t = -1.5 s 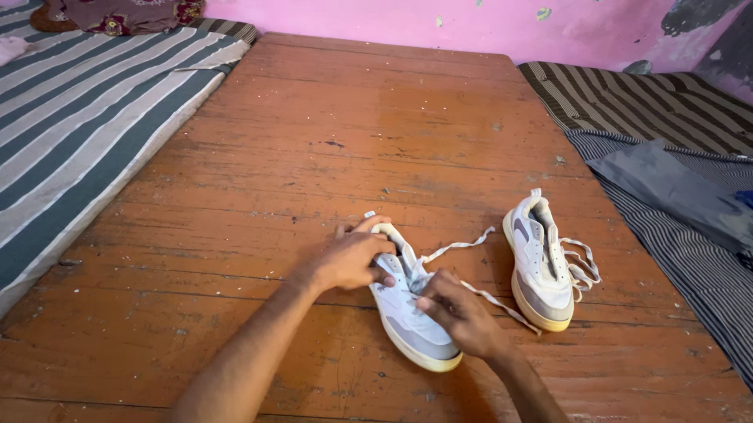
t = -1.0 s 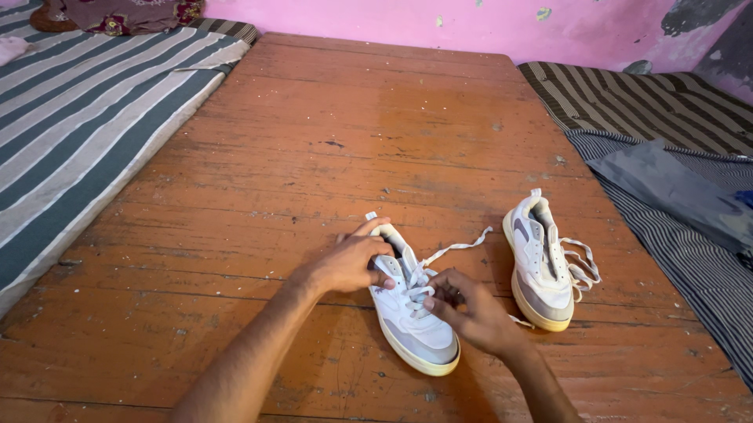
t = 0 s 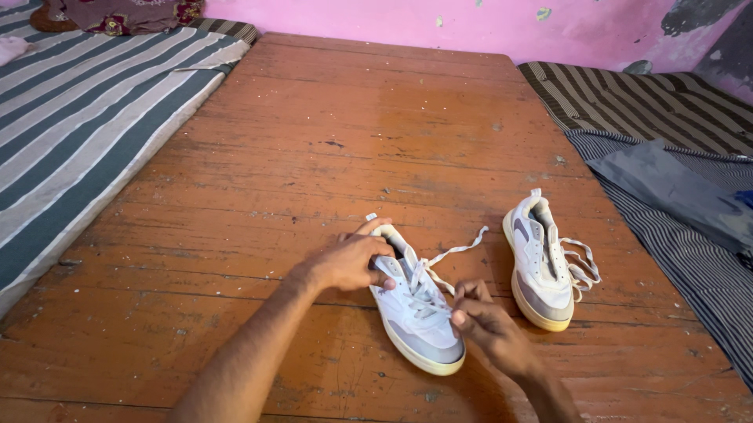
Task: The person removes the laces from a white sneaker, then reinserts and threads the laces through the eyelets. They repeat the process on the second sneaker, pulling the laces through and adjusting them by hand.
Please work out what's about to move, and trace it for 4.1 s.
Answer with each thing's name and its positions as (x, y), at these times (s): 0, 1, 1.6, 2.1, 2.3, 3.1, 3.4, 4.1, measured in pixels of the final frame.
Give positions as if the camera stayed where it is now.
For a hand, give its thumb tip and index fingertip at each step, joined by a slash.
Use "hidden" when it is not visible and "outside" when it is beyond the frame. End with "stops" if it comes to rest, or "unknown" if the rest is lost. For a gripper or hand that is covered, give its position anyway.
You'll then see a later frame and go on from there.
white sneaker: (414, 305) (403, 305) (421, 308) (422, 311) (417, 306) (407, 300) (410, 300) (398, 301)
white shoelace: (426, 294) (424, 272) (438, 280) (438, 292) (432, 290) (420, 284) (424, 288) (423, 277)
left hand: (391, 293)/(390, 260) (395, 293)/(396, 264) (415, 276)/(408, 254) (397, 277)/(403, 254) (399, 281)/(404, 255) (388, 280)/(390, 258) (390, 281)/(391, 259) (396, 283)/(392, 262)
right hand: (454, 318)/(461, 337) (411, 306)/(420, 300) (441, 300)/(448, 317) (479, 316)/(482, 334) (458, 323)/(462, 331) (437, 313)/(442, 330) (476, 333)/(482, 355) (409, 314)/(418, 319)

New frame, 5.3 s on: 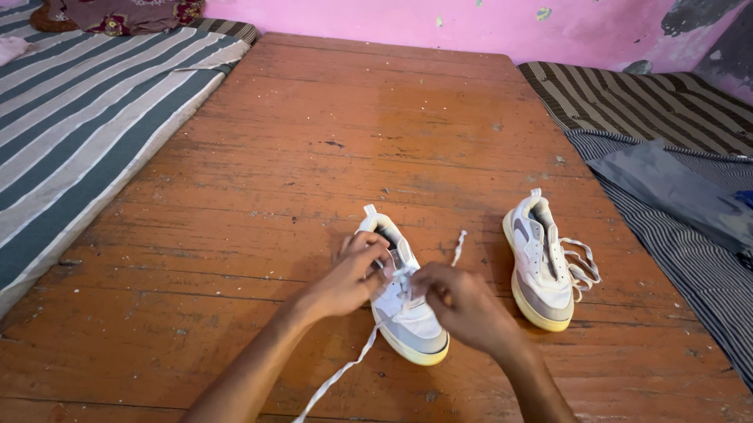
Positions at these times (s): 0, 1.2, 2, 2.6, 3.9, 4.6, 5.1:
white shoelace: (394, 305) (365, 311) (372, 319) (367, 312) (382, 315) (385, 315) (387, 310)
left hand: (390, 275)/(389, 270) (255, 247)/(263, 238) (388, 263)/(380, 256) (370, 254)/(373, 259) (398, 278)/(388, 278) (412, 255)/(397, 271) (418, 251)/(408, 259)
right hand: (428, 289)/(409, 279) (411, 270)/(428, 281) (431, 279)/(426, 283) (401, 283)/(415, 295) (431, 284)/(429, 292) (433, 283)/(434, 291) (430, 289)/(430, 298)

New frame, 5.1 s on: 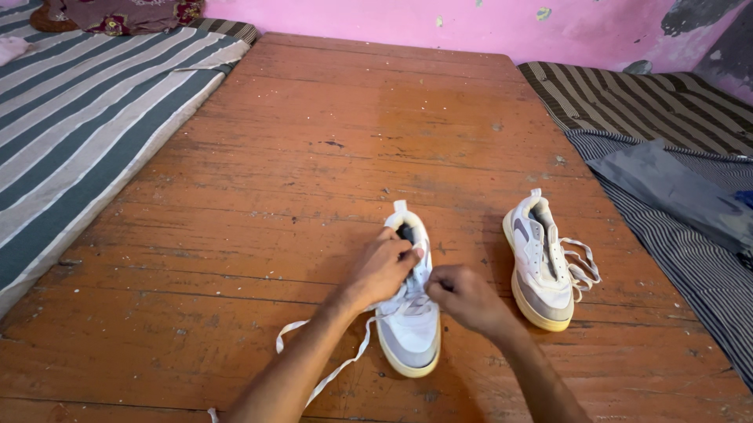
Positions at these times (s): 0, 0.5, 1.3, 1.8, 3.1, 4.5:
white shoelace: (388, 310) (389, 308) (391, 310) (400, 305) (400, 299) (440, 300)
right hand: (431, 289)/(431, 298) (429, 278)/(443, 298) (427, 278)/(433, 294) (452, 310)/(458, 324) (415, 286)/(431, 297) (548, 262)/(544, 277)

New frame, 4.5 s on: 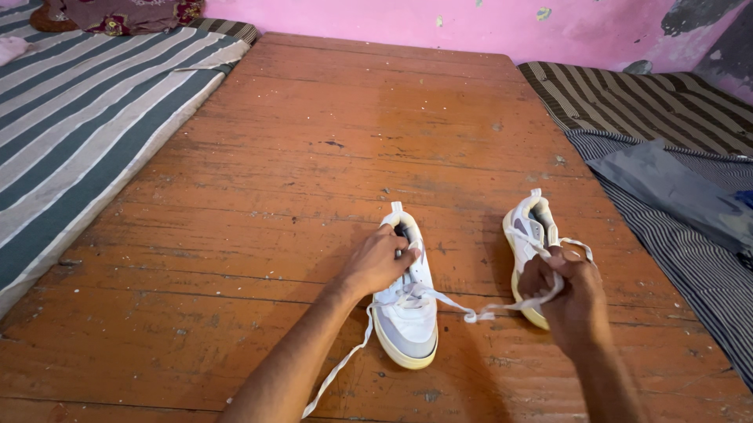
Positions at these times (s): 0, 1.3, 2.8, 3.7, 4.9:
white shoelace: (441, 300) (402, 294) (362, 278) (384, 278) (361, 284)
left hand: (417, 252)/(405, 255) (382, 249)/(395, 239) (280, 215)/(247, 197) (384, 281)/(385, 277) (413, 300)/(414, 287)
right hand: (550, 262)/(546, 276) (440, 259)/(427, 242) (422, 305)/(411, 289) (412, 283)/(410, 283) (450, 198)/(436, 184)

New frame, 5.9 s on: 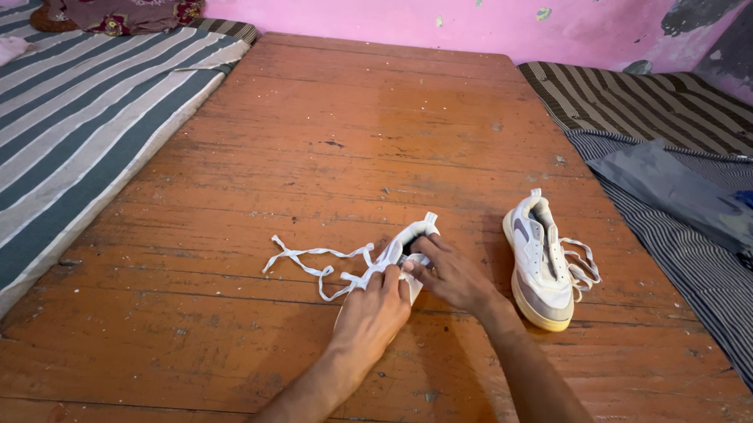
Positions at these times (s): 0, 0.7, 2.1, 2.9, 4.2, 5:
white sneaker: (393, 266) (390, 287) (408, 271) (407, 284) (429, 283) (441, 285)
white shoelace: (344, 273) (317, 253) (321, 257) (315, 263) (327, 278) (382, 297)
left hand: (383, 306)/(388, 288) (360, 292)/(385, 279) (392, 291)/(393, 286) (392, 264)/(387, 272) (385, 277)/(386, 312) (372, 276)/(375, 292)
right hand: (407, 262)/(414, 252) (402, 258)/(414, 253) (403, 267)/(424, 244) (440, 238)/(458, 227) (430, 258)/(458, 229) (446, 260)/(468, 236)

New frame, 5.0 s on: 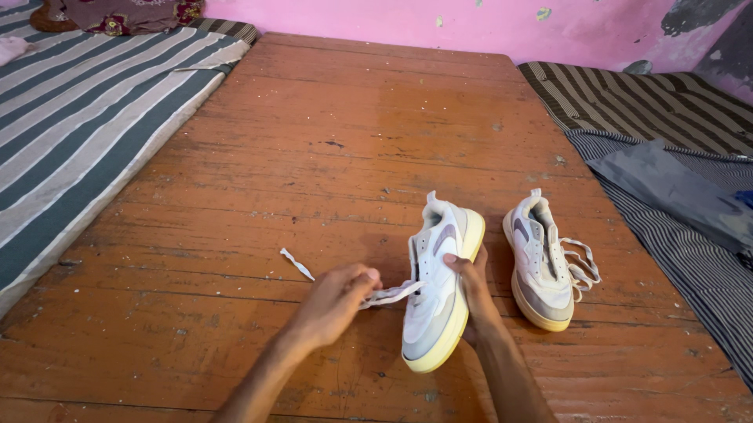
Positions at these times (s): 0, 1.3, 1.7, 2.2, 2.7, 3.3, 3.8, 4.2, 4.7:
white shoelace: (382, 296) (379, 334) (379, 334) (377, 315) (336, 284) (341, 288) (368, 320) stops
left hand: (372, 275)/(375, 291) (419, 292)/(405, 293) (404, 300)/(395, 311) (353, 355)/(343, 367) (415, 304)/(402, 314) (419, 303)/(410, 315) (325, 272)/(327, 296) (290, 279)/(305, 273) (300, 287)/(308, 277)

